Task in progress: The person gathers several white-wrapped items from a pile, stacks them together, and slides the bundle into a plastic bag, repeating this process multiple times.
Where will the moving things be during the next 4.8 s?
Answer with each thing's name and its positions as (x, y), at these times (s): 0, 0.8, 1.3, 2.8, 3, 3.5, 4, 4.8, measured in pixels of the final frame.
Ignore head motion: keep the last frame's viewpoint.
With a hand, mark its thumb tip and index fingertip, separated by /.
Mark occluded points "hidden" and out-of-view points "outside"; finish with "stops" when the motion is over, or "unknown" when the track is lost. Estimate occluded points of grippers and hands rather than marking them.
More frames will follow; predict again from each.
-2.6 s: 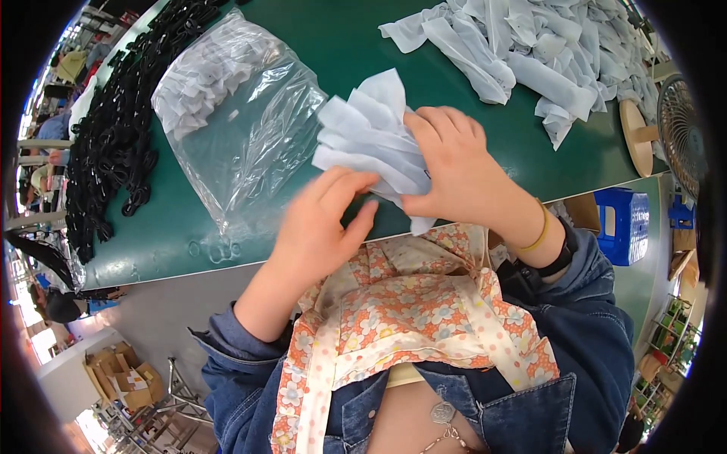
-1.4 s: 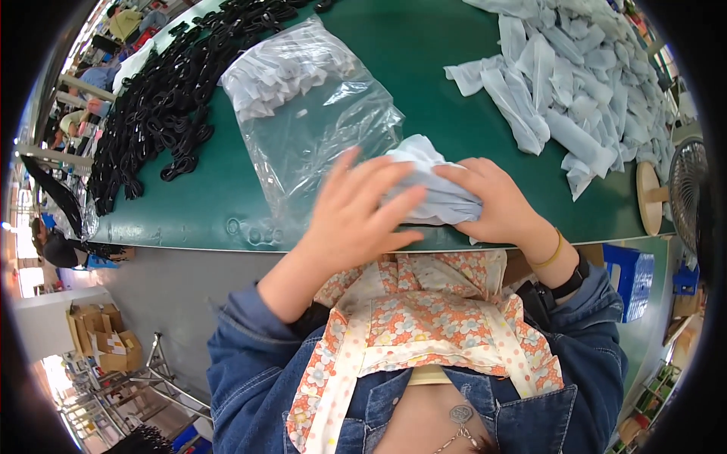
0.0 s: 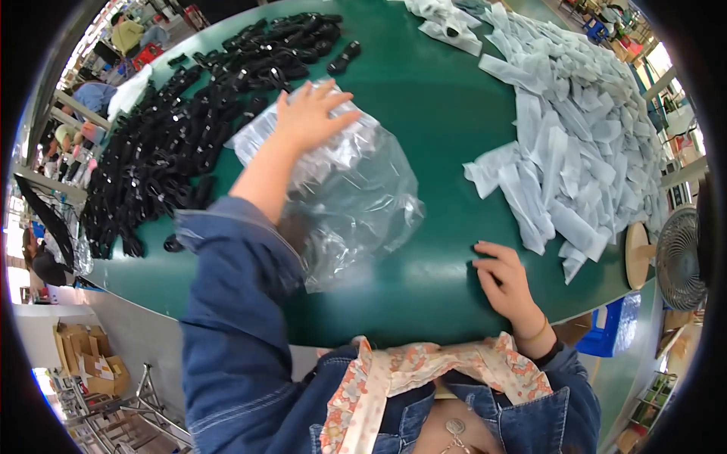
clear plastic bag of wrapped items: (335, 182) (342, 203) stops
bundle of white-wrapped items: hidden (448, 245) (411, 248) (450, 256) (455, 257) (460, 257) (457, 261) (445, 257)
left hand: (356, 117)/(347, 94) (446, 244)/(455, 235) (409, 275)/(387, 254) (448, 297)/(462, 275) (452, 297)/(470, 270) (455, 292)/(473, 259) (452, 293)/(462, 256) (455, 295)/(463, 269)
right hand: (475, 273)/(470, 263) (477, 264)/(480, 232) (493, 294)/(498, 272) (489, 271)/(491, 253) (498, 259)/(503, 243) (540, 185)/(549, 172) (488, 285)/(497, 258) (477, 299)/(482, 269)

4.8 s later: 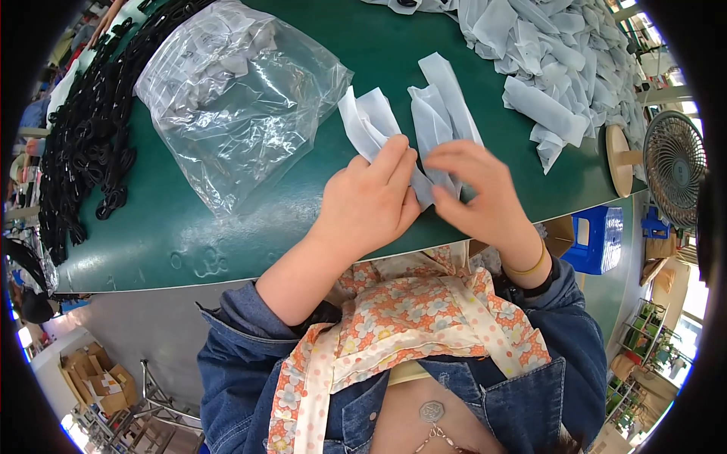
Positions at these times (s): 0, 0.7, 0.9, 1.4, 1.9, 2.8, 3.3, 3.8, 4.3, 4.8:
clear plastic bag of wrapped items: (236, 102) (236, 102) (236, 102) (236, 102) (236, 102) (236, 102) (236, 102) (236, 102) (236, 86) (247, 88)
bundle of white-wrapped items: (383, 145) (394, 143) (401, 145) (404, 139) (406, 141) (409, 140) (404, 159) (402, 183) (325, 203) (245, 131)
left hand: (405, 193)/(409, 157) (402, 192)/(420, 149) (407, 194)/(419, 147) (405, 198)/(425, 148) (405, 196)/(426, 150) (410, 192)/(427, 149) (359, 205)/(382, 157) (355, 206)/(347, 131) (255, 152)/(249, 146) (250, 187)/(244, 187)
right hand: (434, 193)/(431, 151) (429, 171)/(425, 152) (466, 139)/(468, 120) (455, 150)/(435, 145) (467, 114)/(483, 95) (448, 145)/(451, 115) (426, 208)/(414, 129) (435, 207)/(404, 155) (388, 201)/(339, 146) (274, 161)/(260, 88)

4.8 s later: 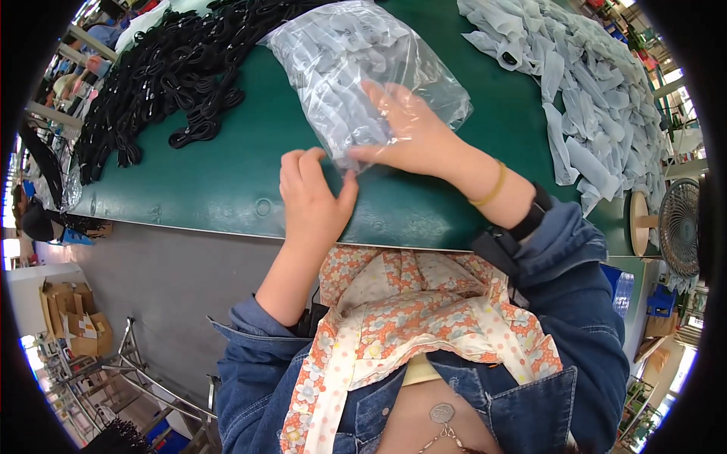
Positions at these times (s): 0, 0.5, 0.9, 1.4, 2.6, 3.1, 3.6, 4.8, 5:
clear plastic bag of wrapped items: (361, 82) (366, 83) (338, 87) stops
bundle of white-wrapped items: (352, 113) (326, 106) stops
bundle of white-wrapped items: hidden hidden (522, 161) (461, 182) (474, 182) (473, 194) (470, 191) (481, 193) (484, 198)
left hand: (338, 162)/(332, 160) (327, 194)/(317, 210) (315, 197)/(307, 204) (460, 209)/(468, 188) (473, 191)/(474, 175) (475, 204)/(482, 190) (473, 202)/(479, 188) (473, 210)/(502, 192) (469, 212)/(499, 194)
right hand: (358, 150)/(364, 87) (397, 169)/(387, 124) (525, 162)/(534, 145) (501, 225)/(508, 196) (472, 213)/(477, 169) (564, 160)/(574, 154) (537, 201)/(549, 194) (502, 219)/(503, 200) (535, 189)/(536, 175)

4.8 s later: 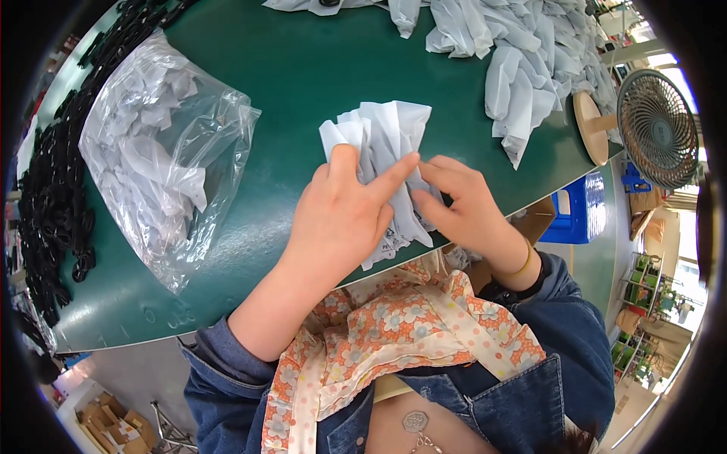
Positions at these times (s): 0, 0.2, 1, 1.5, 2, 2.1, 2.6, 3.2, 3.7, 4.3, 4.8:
clear plastic bag of wrapped items: (165, 153) (165, 153) (165, 153) (165, 153) (165, 153) (165, 153) (160, 138) (178, 116) (187, 115) (181, 127) (183, 136)
bundle of white-wrapped items: (381, 176) (387, 180) (390, 168) (337, 195) (334, 169) (320, 170) (234, 132) (251, 107) hidden hidden hidden
left hand: (379, 201)/(405, 167) (376, 203)/(403, 168) (376, 187)/(386, 158) (320, 212)/(326, 156) (267, 231)/(246, 185) (208, 221)/(182, 197) (234, 220)/(228, 213) (240, 159)/(210, 133) (303, 116)/(266, 79) (318, 207)/(307, 168) (309, 211)/(306, 185)
right hand: (420, 193)/(413, 169) (449, 138)/(444, 119) (421, 179)/(429, 131) (378, 230)/(324, 172) (384, 202)/(339, 147) (374, 211)/(318, 159) (283, 172)/(251, 103) (293, 110)/(296, 68) (301, 90)/(301, 85) outside (368, 74)/(348, 41)

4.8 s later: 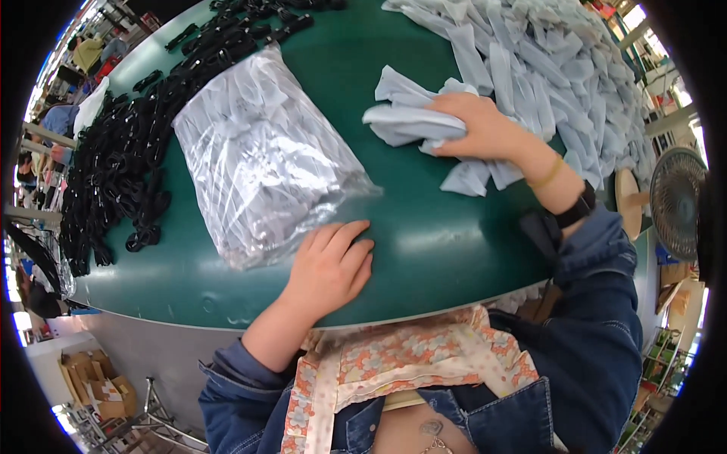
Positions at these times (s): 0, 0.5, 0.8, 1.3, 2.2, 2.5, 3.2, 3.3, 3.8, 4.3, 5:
bundle of white-wrapped items: hidden (446, 207) (322, 232) (352, 236) (397, 238) (387, 241) (393, 239) (391, 237) (393, 236) (389, 238) (395, 246)
left hand: (367, 260)/(370, 239) (438, 219)/(433, 194) (356, 237)/(353, 224) (349, 252)/(336, 203) (400, 266)/(381, 222) (400, 263)/(395, 228) (385, 262)/(384, 231) (382, 262)/(382, 229) (388, 265)/(404, 236) (384, 266)/(394, 230) (396, 273)/(405, 232)
right hand: (441, 147)/(429, 110) (480, 213)/(468, 189) (463, 212)/(470, 187) (456, 216)/(466, 201) (408, 248)/(412, 219) (442, 226)/(438, 198) (408, 243)/(413, 187) (403, 243)/(410, 187) (443, 183)/(430, 163) (419, 244)/(418, 205) (443, 231)/(445, 208)

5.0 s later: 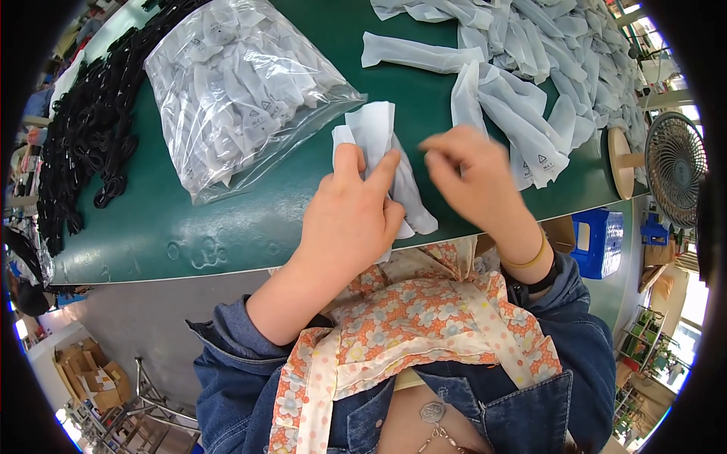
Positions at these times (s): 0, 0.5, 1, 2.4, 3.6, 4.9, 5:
bundle of white-wrapped items: (381, 170) (381, 170) (377, 166) (384, 165) (377, 169) (386, 173) (392, 188)
left hand: (382, 202)/(391, 155) (378, 201)/(386, 146) (375, 200)/(390, 149) (379, 201)/(397, 145) (380, 201)/(386, 149) (375, 216)/(377, 149) (377, 211)/(382, 122)
right hand: (433, 156)/(436, 131) (426, 168)/(433, 133) (411, 208)/(409, 162) (419, 212)/(412, 157) (455, 91)/(456, 58) (417, 223)/(383, 143) (423, 229)/(379, 154)

